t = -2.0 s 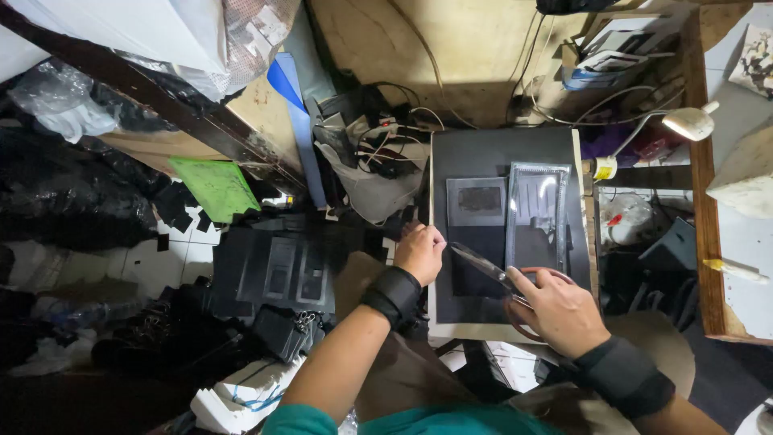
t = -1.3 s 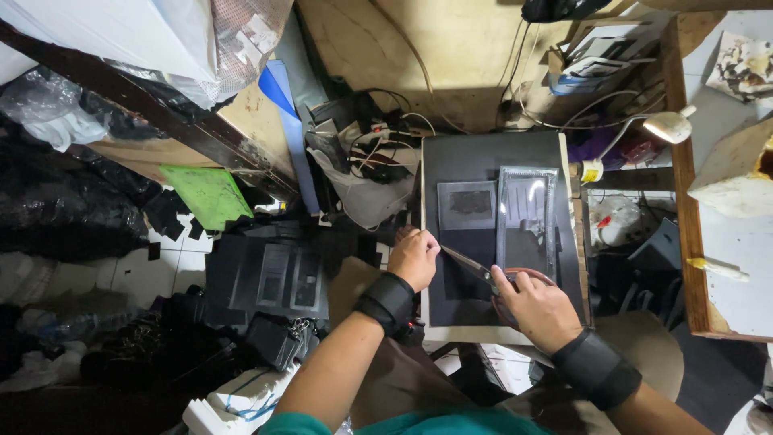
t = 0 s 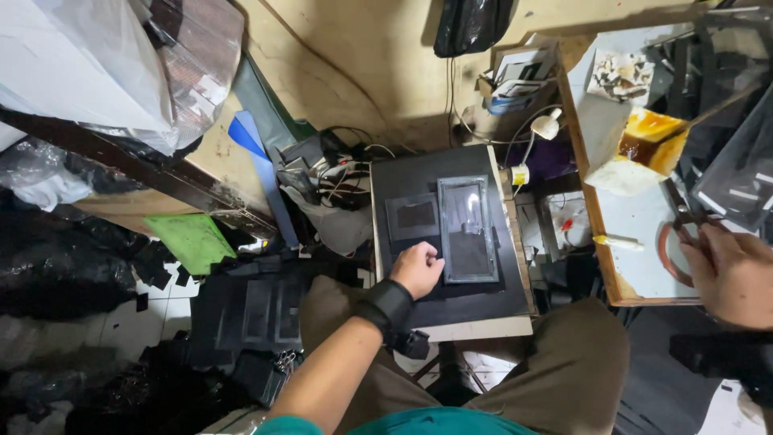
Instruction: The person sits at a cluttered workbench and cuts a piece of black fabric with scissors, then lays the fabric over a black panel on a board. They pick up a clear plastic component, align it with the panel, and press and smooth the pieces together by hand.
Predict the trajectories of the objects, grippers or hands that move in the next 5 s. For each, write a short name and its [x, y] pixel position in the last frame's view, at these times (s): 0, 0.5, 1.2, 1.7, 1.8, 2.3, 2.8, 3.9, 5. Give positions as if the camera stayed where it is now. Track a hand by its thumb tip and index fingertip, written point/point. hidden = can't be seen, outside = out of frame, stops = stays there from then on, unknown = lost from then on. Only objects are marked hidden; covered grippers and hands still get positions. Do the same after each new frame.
clear plastic pocket with black border: [467, 231] [467, 231] [469, 218] [491, 276] [491, 281] [456, 274] [452, 283] [450, 277] [447, 279]
left hand: [442, 261]/[436, 258] [446, 259]/[437, 254] [442, 249]/[434, 236] [410, 281]/[412, 281] [407, 288]/[409, 288] [401, 282]/[397, 289] [398, 283]/[395, 290] [400, 278]/[394, 288] [397, 284]/[392, 292]
right hand: [689, 244]/[701, 231] [511, 291]/[508, 266] [501, 262]/[490, 233] [537, 267]/[555, 228] [526, 273]/[535, 252] [512, 266]/[523, 259] [514, 279]/[524, 260] [510, 275]/[520, 264] [504, 276]/[513, 270]

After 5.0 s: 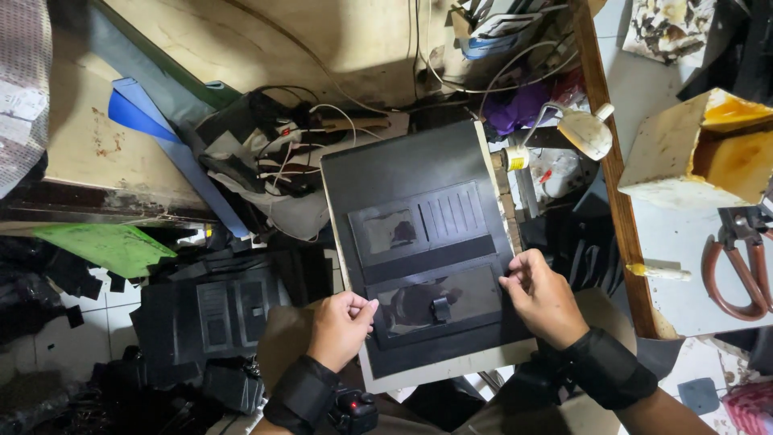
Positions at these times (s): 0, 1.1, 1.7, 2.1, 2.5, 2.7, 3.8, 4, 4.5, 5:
clear plastic pocket with black border: [440, 302] [422, 308] [433, 317] stops
left hand: [376, 304]/[371, 314] [379, 300]/[369, 311] [390, 317]/[376, 281] [389, 326]/[375, 275] [432, 324]/[422, 273] [444, 319]/[428, 270] [475, 305]/[478, 255] [485, 305]/[485, 252] [490, 305]/[480, 253] [490, 301]/[481, 248]
right hand: [504, 281]/[515, 272] [499, 289]/[493, 264] [502, 300]/[494, 262] [503, 298]/[495, 259] [500, 297]/[492, 256] [501, 297]/[490, 255] [508, 305]/[496, 242] [509, 302]/[497, 252] [509, 292]/[502, 274] [514, 320]/[510, 305]

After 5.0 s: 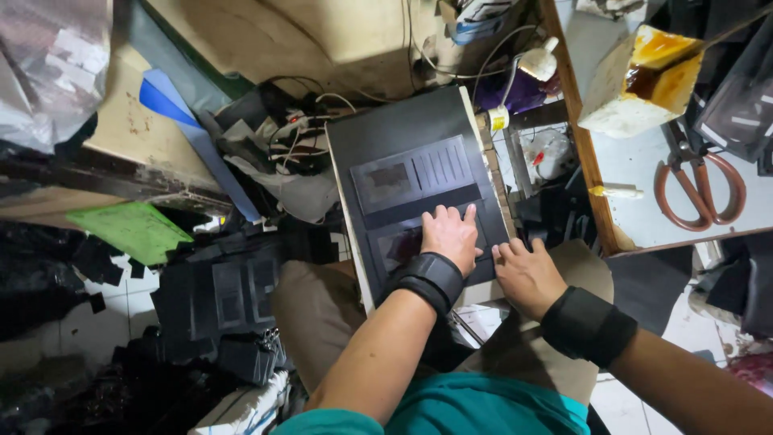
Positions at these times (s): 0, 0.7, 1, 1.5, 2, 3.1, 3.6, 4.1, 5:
clear plastic pocket with black border: [413, 243] [413, 243] [413, 243] [413, 243] [413, 243] [413, 243] [413, 243] [413, 243] [420, 226]
black panel with card slots: [417, 196] [417, 196] [417, 196] [417, 196] [417, 196] [417, 196] [417, 196] [417, 196] [410, 172]
left hand: [479, 254]/[469, 207] [380, 225]/[372, 211] [381, 225]/[377, 220] [382, 227]/[373, 211] [401, 282]/[369, 241] [382, 282]/[373, 240] [387, 289]/[369, 238] [396, 267]/[395, 241] [423, 242]/[424, 238]
right hand: [501, 274]/[498, 260] [413, 252]/[389, 238] [413, 254]/[391, 238] [420, 292]/[395, 273] [432, 303]/[415, 280] [489, 253]/[477, 221] [485, 255]/[476, 218] [473, 271]/[462, 234] [472, 243]/[476, 238]

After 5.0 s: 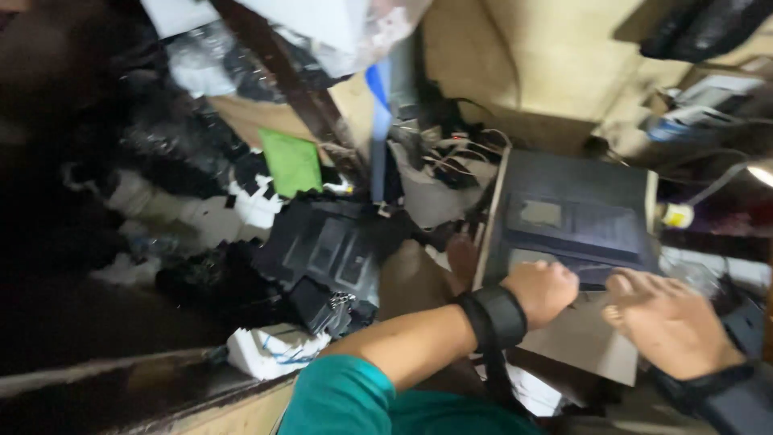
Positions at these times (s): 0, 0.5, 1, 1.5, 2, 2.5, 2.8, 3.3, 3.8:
black panel with card slots: [572, 224] [441, 192] [220, 198] [284, 235] hidden hidden hidden hidden hidden
left hand: [557, 287]/[557, 285] [356, 166]/[350, 173] [148, 178]/[138, 175] [324, 249]/[301, 238] [370, 206]/[356, 213] [417, 197]/[397, 202] [426, 204]/[406, 209] [450, 214]/[429, 218] [471, 236]/[457, 237]
right hand: [614, 310]/[622, 307] [595, 226]/[604, 178] [569, 256]/[571, 220] [545, 264]/[548, 234] [590, 306]/[604, 320] [685, 331]/[700, 370] [706, 335]/[729, 366] [712, 348]/[746, 381] [749, 420]/outside

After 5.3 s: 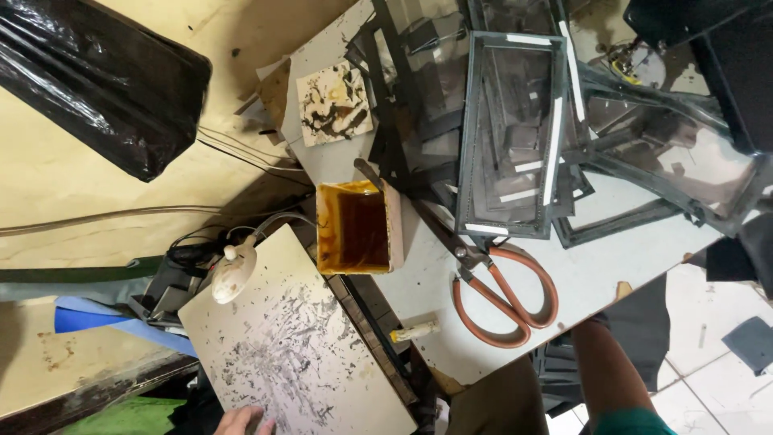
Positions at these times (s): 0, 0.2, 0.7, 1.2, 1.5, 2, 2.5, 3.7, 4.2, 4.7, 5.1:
stack of plain black sheets: [628, 338] [628, 338] [628, 338] [628, 338] [620, 328] outside outside outside [260, 418] outside outside
right hand: [538, 302]/[545, 294] [544, 314]/[552, 303] [543, 307]/[550, 293] [546, 291]/[553, 276] [572, 305]/[576, 286] outside outside [325, 383]/[323, 371] [368, 312]/[364, 290] [369, 345]/[370, 322] [344, 367]/[349, 344]

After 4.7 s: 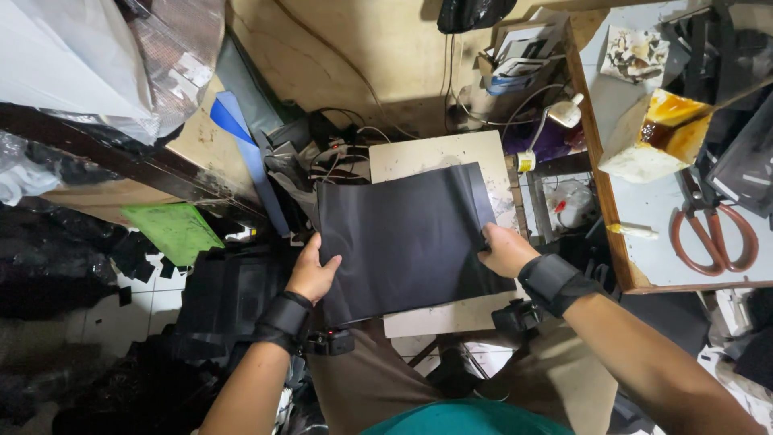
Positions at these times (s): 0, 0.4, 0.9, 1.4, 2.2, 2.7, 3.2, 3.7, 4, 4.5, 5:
left hand: [343, 252]/[325, 228] [343, 247]/[312, 219] [420, 270]/[409, 250] [494, 302]/[477, 290] [499, 309]/[482, 296] [503, 311]/[491, 287] [501, 312]/[493, 284] [500, 308]/[494, 287] [499, 309]/[493, 289] [501, 314]/[480, 266] [408, 266]/[398, 245]
right hand: [480, 256]/[487, 240] [470, 253]/[481, 240] [458, 231]/[471, 215] [451, 220]/[464, 198] [454, 216]/[466, 194] [453, 217]/[466, 197] [453, 219]/[464, 199] [452, 219]/[464, 200] [451, 219]/[462, 200] [457, 223]/[468, 207] [470, 238]/[477, 225]

